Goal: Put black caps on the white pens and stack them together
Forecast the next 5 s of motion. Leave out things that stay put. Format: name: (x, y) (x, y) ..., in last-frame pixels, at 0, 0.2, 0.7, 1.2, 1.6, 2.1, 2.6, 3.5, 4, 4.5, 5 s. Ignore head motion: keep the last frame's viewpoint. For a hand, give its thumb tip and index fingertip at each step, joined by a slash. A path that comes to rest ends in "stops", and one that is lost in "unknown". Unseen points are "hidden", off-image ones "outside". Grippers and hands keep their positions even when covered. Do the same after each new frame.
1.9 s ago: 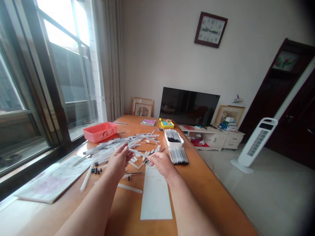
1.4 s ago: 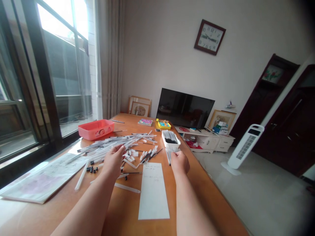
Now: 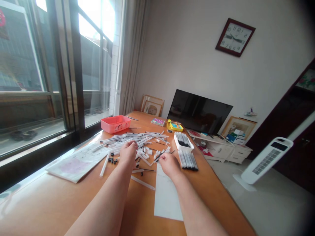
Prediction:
white pen barrel: hidden hidden hidden hidden (136, 148) hidden hidden (136, 146) (136, 146) (135, 144) (140, 139)
thin pen refill: (146, 170) (146, 170) (146, 170) (146, 170) (146, 170) (144, 168) (152, 155) (167, 131) (163, 136) hidden hidden
right hand: (162, 160)/(161, 161) (163, 159)/(161, 160) (153, 161)/(150, 161) (147, 157)/(148, 160) (154, 158)/(152, 158) (146, 172)/(148, 169) (159, 157)/(156, 154) (166, 135)/(167, 135) (161, 138)/(161, 139) (160, 152)/(159, 151) (152, 157)/(149, 156)

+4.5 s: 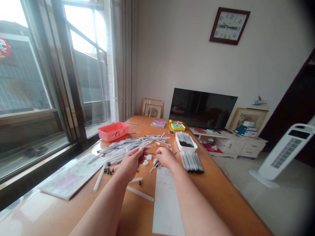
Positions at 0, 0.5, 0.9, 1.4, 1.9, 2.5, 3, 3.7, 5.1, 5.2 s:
white pen barrel: (127, 152) (133, 145) (131, 147) (129, 150) (126, 154) stops
thin pen refill: hidden hidden hidden (145, 149) (153, 142) (156, 141) stops
left hand: (144, 148)/(147, 149) (137, 146)/(138, 146) (137, 146)/(138, 146) (139, 145)/(143, 146) (148, 150)/(152, 152) (149, 151)/(152, 155) (152, 153)/(154, 159) (152, 154)/(154, 158) (151, 151)/(153, 154) (151, 152)/(154, 154)
right hand: (158, 156)/(157, 156) (149, 163)/(147, 162) (138, 168)/(140, 170) (147, 151)/(147, 150) (155, 143)/(154, 141) (153, 146)/(153, 145) (155, 149)/(155, 150) (153, 147)/(155, 151) (151, 144)/(152, 150) (151, 144)/(153, 150)

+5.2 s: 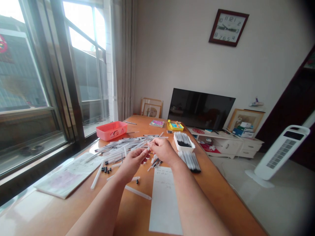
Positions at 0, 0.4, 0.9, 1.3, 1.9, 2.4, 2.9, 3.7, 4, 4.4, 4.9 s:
white pen barrel: (125, 153) (125, 153) (126, 152) (126, 153) (133, 144) (127, 144) (122, 150) (128, 149) (129, 150) (130, 151) (132, 151)
left hand: (149, 151)/(152, 154) (150, 152)/(151, 153) (149, 154)/(148, 156) (150, 153)/(151, 157) (139, 147)/(137, 150) (134, 146)/(132, 150) (125, 144)/(122, 147) (130, 144)/(127, 148) (130, 144)/(128, 149) stops
right hand: (149, 144)/(151, 149) (150, 141)/(153, 148) (152, 140)/(154, 147) (152, 139)/(153, 147) (155, 153)/(155, 156) (151, 162)/(154, 162) (142, 159)/(143, 159) (138, 157)/(140, 157) stops

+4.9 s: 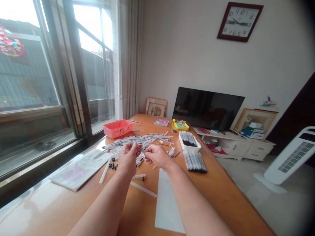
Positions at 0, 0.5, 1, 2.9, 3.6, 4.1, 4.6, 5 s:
white pen barrel: (138, 148) (146, 144) (151, 144) (188, 156) hidden hidden hidden hidden
left hand: (138, 142)/(135, 145) (148, 147)/(147, 144) (148, 149)/(149, 144) (142, 146)/(142, 145) (135, 146)/(134, 144) (130, 146)/(127, 144) (127, 142)/(125, 140) (144, 143)/(144, 147)
right hand: (143, 154)/(145, 154) (155, 137)/(152, 142) (156, 146)/(158, 148) (187, 160)/(186, 162) (162, 166)/(160, 168) (142, 162)/(137, 160) (144, 164)/(143, 164) (148, 159)/(149, 161)

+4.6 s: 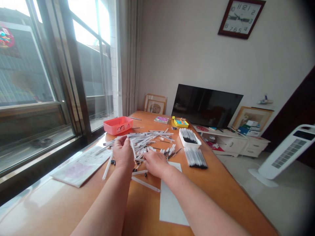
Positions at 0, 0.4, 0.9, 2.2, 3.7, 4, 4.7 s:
black ink refill: hidden hidden hidden (153, 156) (166, 144) (166, 145) (165, 155)
left hand: (130, 138)/(128, 137) (148, 140)/(146, 143) (145, 141)/(144, 142) (153, 146)/(150, 150) (149, 142)/(156, 156) (153, 144)/(157, 158) unknown
right hand: (146, 160)/(145, 160) (151, 156)/(151, 157) (172, 158)/(170, 157) (157, 161)/(158, 163) (178, 138)/(179, 139) (177, 137)/(176, 138) (170, 148)/(168, 145)

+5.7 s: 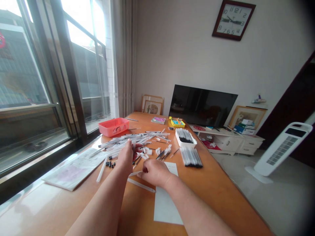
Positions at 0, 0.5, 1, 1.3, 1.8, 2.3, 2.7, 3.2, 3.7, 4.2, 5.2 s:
thin pen refill with tip: hidden (151, 150) (155, 150) (154, 151) (155, 152) (155, 153) (156, 152) (156, 153) (156, 152) (157, 152) (166, 145)
left hand: (132, 140)/(141, 146) (142, 145)/(147, 149) (152, 150)/(154, 158) (153, 151)/(155, 159) (154, 153)/(155, 160) (157, 153)/(156, 161) (158, 153)/(156, 161) (158, 154)/(155, 162) (158, 155)/(157, 160) (159, 154)/(158, 159) (159, 155)/(157, 163)
right hand: (139, 175)/(144, 174) (154, 153)/(153, 152) (157, 150)/(156, 147) (157, 152)/(154, 149) (158, 154)/(154, 152) (157, 153)/(157, 155) (158, 147)/(159, 157) (157, 149)/(161, 158) (159, 147)/(162, 157) (158, 148)/(159, 154) (162, 144)/(163, 150)

